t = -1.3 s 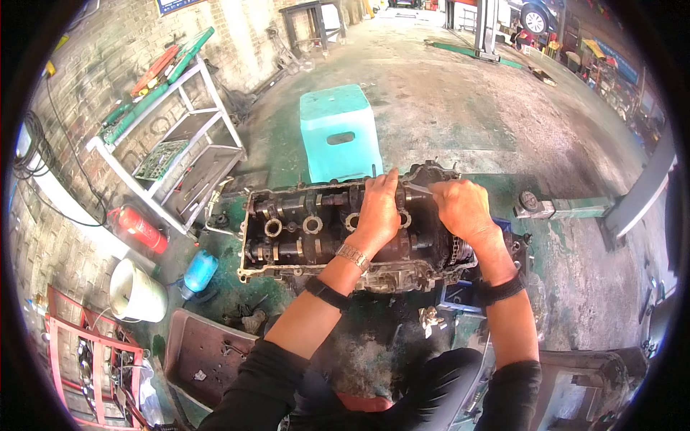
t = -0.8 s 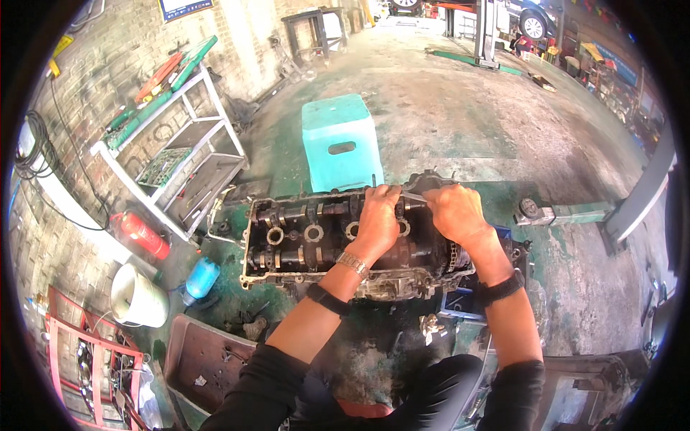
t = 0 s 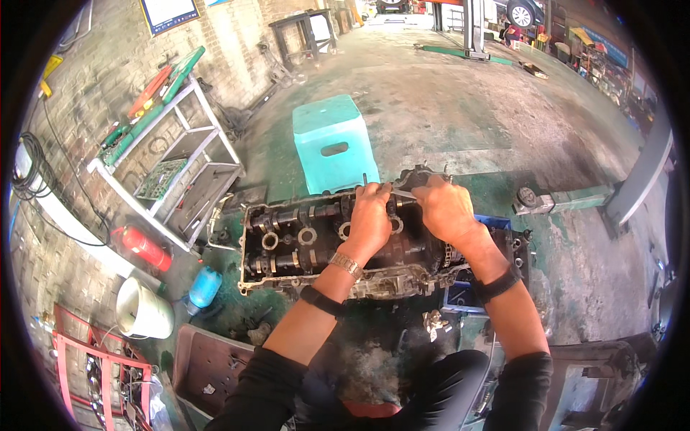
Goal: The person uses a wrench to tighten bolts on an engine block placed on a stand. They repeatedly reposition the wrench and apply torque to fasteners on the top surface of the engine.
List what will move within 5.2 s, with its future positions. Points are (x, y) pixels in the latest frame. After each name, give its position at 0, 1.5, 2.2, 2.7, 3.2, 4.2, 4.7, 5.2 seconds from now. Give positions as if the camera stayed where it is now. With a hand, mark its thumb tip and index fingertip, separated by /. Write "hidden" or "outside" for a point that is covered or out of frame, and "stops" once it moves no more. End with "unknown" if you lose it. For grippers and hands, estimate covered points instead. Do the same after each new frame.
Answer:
right hand: (423, 201)/(419, 198) (422, 195)/(418, 195) (420, 207)/(419, 208) (419, 218)/(415, 212) (411, 211)/(414, 213) (406, 223)/(408, 215) (405, 218)/(409, 212) (414, 209)/(413, 208)

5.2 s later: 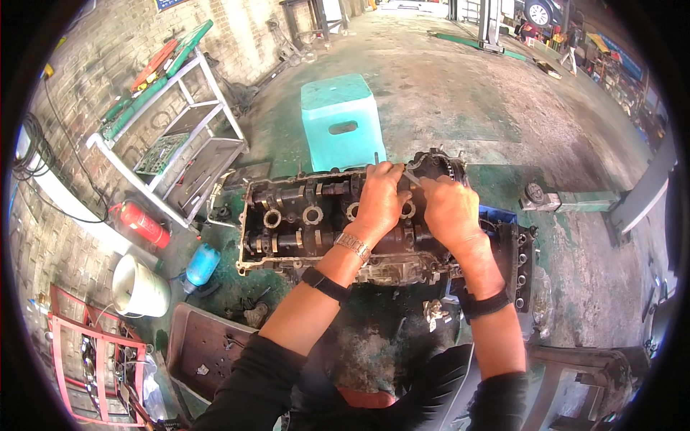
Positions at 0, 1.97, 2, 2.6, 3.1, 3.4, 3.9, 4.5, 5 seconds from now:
right hand: (428, 194)/(426, 192) (434, 193)/(433, 186) (435, 193)/(432, 185) (426, 194)/(432, 192) (439, 184)/(432, 175) (436, 191)/(432, 184) (431, 189)/(429, 189) (435, 190)/(430, 185) (437, 195)/(431, 190)

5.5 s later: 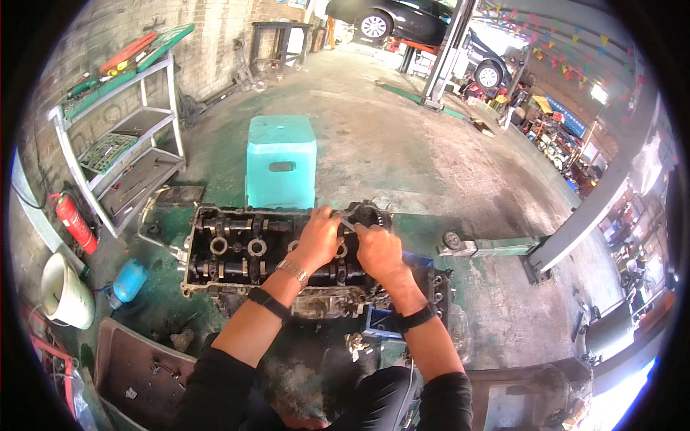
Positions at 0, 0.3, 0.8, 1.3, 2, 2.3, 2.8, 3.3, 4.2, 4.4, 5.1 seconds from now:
metal wrench: (349, 225) (349, 225) (350, 224) (351, 226) (351, 226) (352, 226) (352, 225) (353, 222) (313, 224) stops
left hand: (339, 238)/(342, 216) (338, 238)/(342, 218) (335, 236)/(340, 219) (339, 238)/(340, 224) (341, 235)/(340, 227) (341, 236)/(339, 229) (340, 234)/(343, 216) (302, 231)/(298, 206) (301, 237)/(302, 211) (300, 238)/(298, 212) (299, 238)/(297, 213)
right hand: (364, 238)/(357, 230) (366, 239)/(360, 230) (362, 236)/(358, 230) (362, 236)/(359, 232) (362, 237)/(359, 228) (362, 237)/(360, 230) (364, 236)/(360, 228) (365, 229)/(363, 228) (324, 236)/(325, 235) (324, 234)/(321, 230) (320, 234)/(318, 231)

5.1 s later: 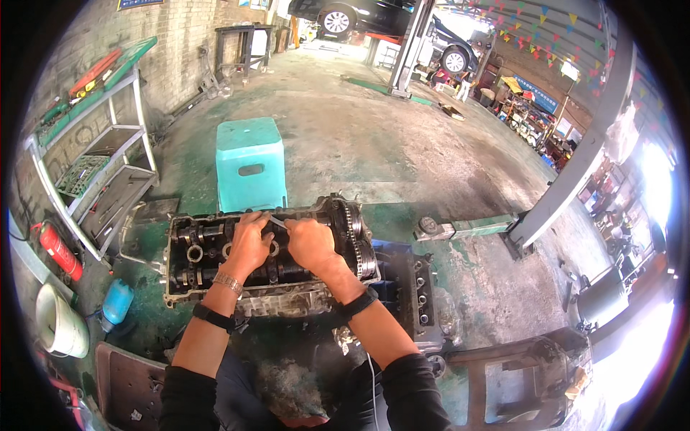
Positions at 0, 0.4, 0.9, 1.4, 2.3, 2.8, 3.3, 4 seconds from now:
left hand: (271, 238)/(267, 214) (269, 236)/(268, 214) (270, 237)/(268, 214) (271, 234)/(270, 213) (274, 233)/(261, 198) (273, 235)/(268, 208) stops

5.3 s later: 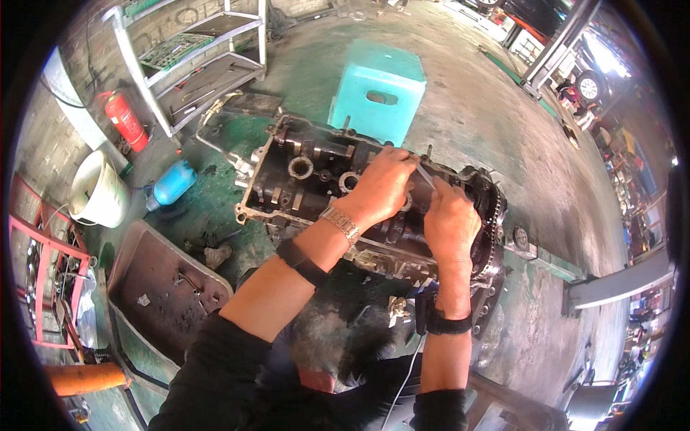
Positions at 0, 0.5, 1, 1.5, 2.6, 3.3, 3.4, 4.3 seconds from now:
metal wrench: (426, 177) (428, 178) (427, 173) (424, 172) (416, 167) stops
left hand: (407, 182)/(416, 162) (400, 183)/(416, 160) (408, 185)/(414, 143) (403, 184)/(410, 146) (392, 179)/(402, 152) (390, 179)/(398, 151) stops
right hand: (439, 194)/(436, 188) (439, 192)/(438, 183) (441, 188)/(441, 178) (439, 187)/(440, 184) (430, 182)/(430, 182) (421, 187)/(422, 186) stops

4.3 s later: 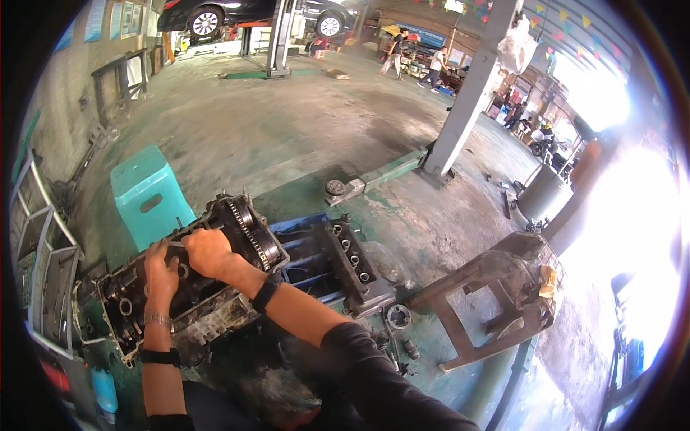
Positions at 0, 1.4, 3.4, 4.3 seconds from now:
right hand: (192, 252)/(192, 250) (192, 252)/(192, 251) (205, 235)/(206, 234) (192, 236)/(191, 235)

